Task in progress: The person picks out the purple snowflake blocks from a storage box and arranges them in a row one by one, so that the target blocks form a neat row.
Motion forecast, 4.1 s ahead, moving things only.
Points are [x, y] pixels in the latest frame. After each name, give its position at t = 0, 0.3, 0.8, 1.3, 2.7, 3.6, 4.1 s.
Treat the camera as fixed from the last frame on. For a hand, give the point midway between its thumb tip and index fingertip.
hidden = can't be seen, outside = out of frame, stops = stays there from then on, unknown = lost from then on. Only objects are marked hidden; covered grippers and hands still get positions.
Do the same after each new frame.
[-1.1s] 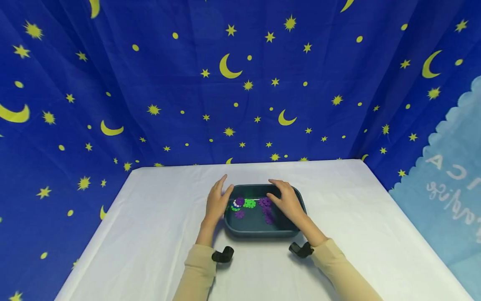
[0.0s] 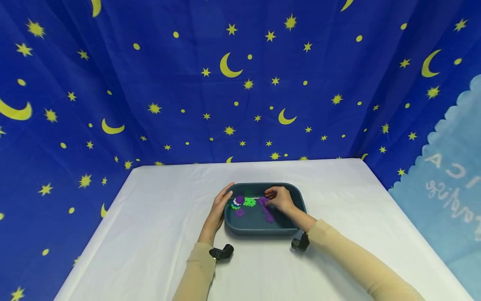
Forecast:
purple snowflake block: [266, 201] [266, 201] [265, 200] [267, 195] [305, 190] [306, 199] [305, 201]
right hand: [264, 200] [263, 201] [262, 201] [265, 195] [303, 189] [302, 198] [304, 194]

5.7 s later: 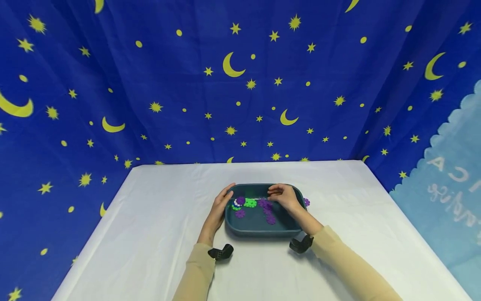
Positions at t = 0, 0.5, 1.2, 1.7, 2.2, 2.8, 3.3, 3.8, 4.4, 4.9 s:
purple snowflake block: [268, 206] [268, 206] [267, 205] [267, 201] [272, 192] [292, 188] [303, 187] [311, 194] [314, 200] [314, 201]
right hand: [267, 195] [266, 203] [265, 206] [266, 201] [272, 193] [291, 187] [302, 188] [310, 195] [314, 201] [314, 198]

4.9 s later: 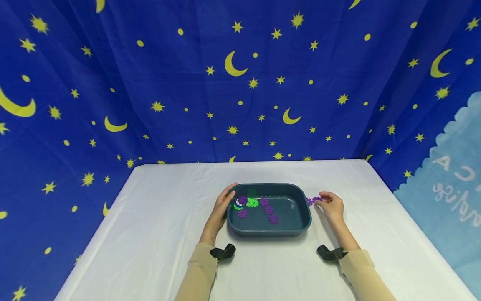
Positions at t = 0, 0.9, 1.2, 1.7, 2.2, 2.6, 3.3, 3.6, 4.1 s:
purple snowflake block: [269, 210] [269, 210] [269, 210] [269, 210] [269, 210] [268, 210] [269, 208] [268, 206] [271, 199]
right hand: [317, 198] [290, 186] [279, 189] [267, 198] [266, 207] [265, 209] [265, 209] [267, 203] [272, 193]

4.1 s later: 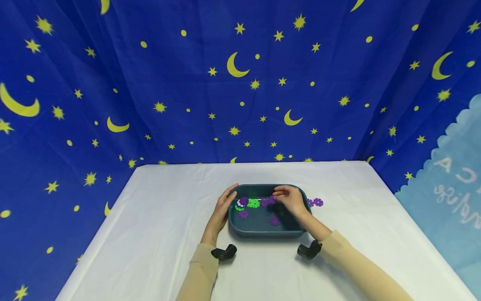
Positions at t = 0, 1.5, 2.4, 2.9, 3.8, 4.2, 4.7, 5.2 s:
purple snowflake block: [272, 200] [317, 192] [327, 198] stops
right hand: [273, 194] [318, 188] [329, 194] [329, 197] [324, 186] [312, 185] [286, 191] [270, 206]

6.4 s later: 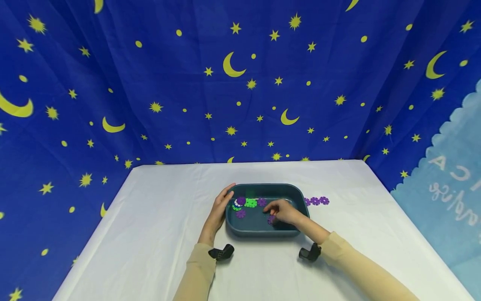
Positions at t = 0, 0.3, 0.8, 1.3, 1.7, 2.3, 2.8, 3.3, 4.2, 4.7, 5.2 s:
purple snowflake block: [271, 220] [271, 218] [274, 205] [283, 198] [293, 192] [319, 188] [331, 195] [332, 198] stops
right hand: [268, 216] [268, 212] [273, 198] [283, 192] [294, 186] [320, 184] [333, 191] [335, 193] [333, 187] [324, 181] [304, 180]

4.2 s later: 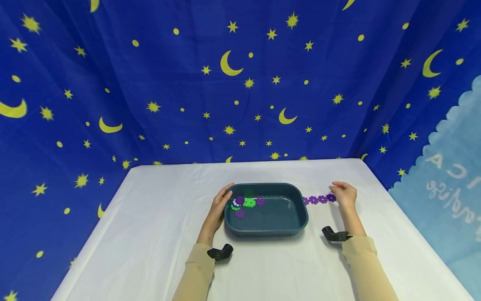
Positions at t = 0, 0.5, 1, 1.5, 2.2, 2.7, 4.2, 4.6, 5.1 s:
purple snowflake block: [260, 201] [260, 201] [260, 201] [260, 201] [260, 201] [260, 201] [260, 203] [269, 197] [286, 191]
right hand: [331, 186] [322, 180] [302, 180] [275, 184] [259, 193] [258, 201] [259, 197] [270, 191] [287, 186]

